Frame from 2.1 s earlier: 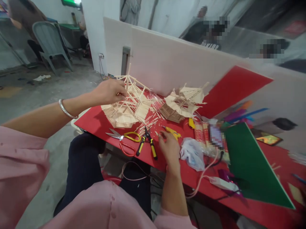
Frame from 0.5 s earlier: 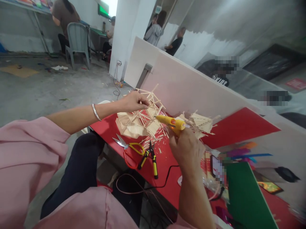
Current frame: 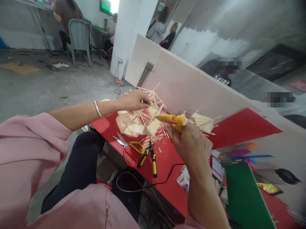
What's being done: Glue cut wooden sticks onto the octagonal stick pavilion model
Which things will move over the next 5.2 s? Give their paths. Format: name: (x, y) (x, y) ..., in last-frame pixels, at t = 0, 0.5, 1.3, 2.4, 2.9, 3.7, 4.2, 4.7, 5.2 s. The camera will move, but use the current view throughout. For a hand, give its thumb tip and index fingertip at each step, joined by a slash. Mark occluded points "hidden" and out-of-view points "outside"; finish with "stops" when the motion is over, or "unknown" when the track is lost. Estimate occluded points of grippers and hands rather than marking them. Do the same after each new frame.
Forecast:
yellow hot glue gun: (173, 120) (177, 122) (177, 121) (177, 121) (177, 120) (178, 123) (177, 122) (178, 121) (166, 111)
left hand: (147, 107)/(150, 109) (144, 108)/(145, 113) (142, 106)/(145, 111) (142, 106)/(146, 111) (142, 107)/(146, 111) (143, 106)/(147, 110) (145, 103)/(149, 105) (142, 103)/(145, 105) (143, 99)/(143, 100)
right hand: (173, 126)/(179, 127) (176, 130)/(183, 133) (175, 127)/(183, 131) (175, 126)/(184, 130) (175, 126)/(184, 130) (176, 130)/(184, 135) (176, 129)/(183, 132) (179, 127)/(183, 130) (160, 117)/(167, 116)

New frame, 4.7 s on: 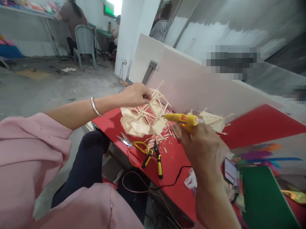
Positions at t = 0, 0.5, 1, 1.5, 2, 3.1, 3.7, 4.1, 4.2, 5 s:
yellow hot glue gun: (183, 120) (169, 109) (164, 108) (165, 108) (165, 108) (186, 166) (183, 172) stops
short thin wooden stick: hidden hidden hidden hidden hidden hidden (159, 116) (158, 112) (154, 111) (148, 111)
left hand: (145, 102)/(148, 104) (145, 98)/(146, 99) (145, 98)/(144, 99) (143, 99)/(143, 99) (143, 99)/(142, 99) (151, 104)/(153, 107) (150, 110)/(146, 115) (151, 108)/(151, 111) (147, 103)/(148, 104) (140, 110)/(141, 110)
right hand: (185, 126)/(189, 129) (164, 115)/(171, 115) (164, 116)/(168, 113) (165, 116)/(170, 115) (165, 116)/(169, 115) (180, 168)/(183, 173) (154, 118)/(149, 115) (159, 111)/(151, 118) (160, 110)/(152, 117) (158, 109)/(152, 116)

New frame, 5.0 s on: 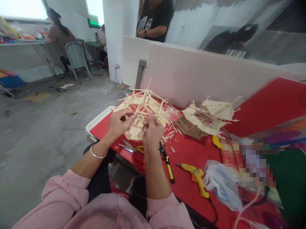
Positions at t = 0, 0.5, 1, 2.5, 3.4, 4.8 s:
left hand: (133, 116)/(134, 115) (133, 116)/(135, 117) (133, 116)/(135, 117) (130, 116)/(131, 115) (148, 164)/(150, 167) (143, 154)/(146, 156)
right hand: (150, 111)/(147, 119) (150, 111)/(147, 120) (150, 111)/(147, 120) (151, 130)/(148, 127) (170, 173)/(167, 168) (157, 134)/(157, 130)

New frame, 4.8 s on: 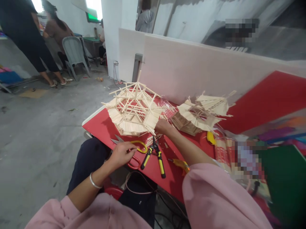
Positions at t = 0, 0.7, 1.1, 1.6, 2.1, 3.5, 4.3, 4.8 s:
yellow hot glue gun: (181, 164) (181, 164) (181, 164) (181, 164) (181, 164) (181, 164) (188, 168) (195, 146)
long thin wooden stick: hidden (159, 139) (163, 152) (138, 142) hidden (142, 147) (137, 125) (134, 109)
left hand: (134, 150)/(137, 151) (121, 137)/(123, 137) (113, 122)/(114, 120) unknown
right hand: (151, 131)/(152, 127) (162, 127)/(159, 126) (158, 136)/(158, 132) (141, 134)/(143, 135) unknown

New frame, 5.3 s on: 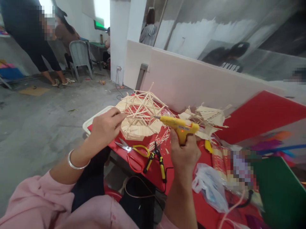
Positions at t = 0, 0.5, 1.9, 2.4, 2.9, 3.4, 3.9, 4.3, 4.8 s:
yellow hot glue gun: (181, 126) (190, 131) (186, 168) stops
black and yellow snips: (156, 157) (156, 157) (158, 159) (186, 160) (161, 151) (159, 153) (158, 153) (155, 155) (155, 163)
long thin wooden stick: (139, 116) (144, 115) (144, 111) (144, 111) (145, 111) (145, 112) (145, 113) (146, 113) (165, 145)
left hand: (122, 118)/(127, 117) (132, 114)/(132, 117) (132, 111)/(133, 113) (132, 110)/(132, 112) (131, 109)/(133, 112) (132, 110)/(133, 112) (133, 110)/(133, 112) (135, 111)/(134, 114) (152, 141)/(151, 144)
right hand: (168, 131)/(179, 133) (172, 132)/(186, 137) (153, 168)/(166, 159) (200, 176)/(177, 160) (175, 166)/(151, 148) (173, 171)/(151, 152) (171, 171)/(154, 164) (162, 177)/(147, 160) (146, 184)/(145, 165)

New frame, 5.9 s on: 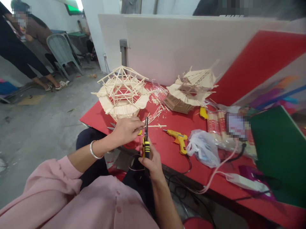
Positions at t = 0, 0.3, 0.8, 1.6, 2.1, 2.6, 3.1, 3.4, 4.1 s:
yellow hot glue gun: (178, 137) (178, 137) (178, 137) (178, 137) (178, 137) (178, 137) (178, 137) (176, 136) (171, 134)
black and yellow snips: (146, 141) (146, 141) (143, 140) (143, 143) (163, 137) (154, 144) (148, 135) (149, 135) (146, 131)
long thin wooden stick: (154, 126) (154, 125) (151, 125) (151, 124) (162, 122) (150, 127) (139, 126) (138, 129) (136, 128)
left hand: (142, 126)/(143, 129) (140, 125)/(142, 131) (139, 126)/(136, 132) (139, 126)/(141, 130) (145, 119)/(147, 121) (151, 127)/(154, 122) (139, 129)/(140, 130) (141, 129)/(140, 131) (137, 129)/(137, 130)
right hand: (139, 158)/(140, 143) (140, 156)/(144, 136) (138, 156)/(144, 134) (140, 161)/(140, 151) (158, 157)/(154, 146) (167, 167)/(148, 152) (154, 140)/(160, 135) (179, 144)/(183, 141) (145, 145)/(148, 143)

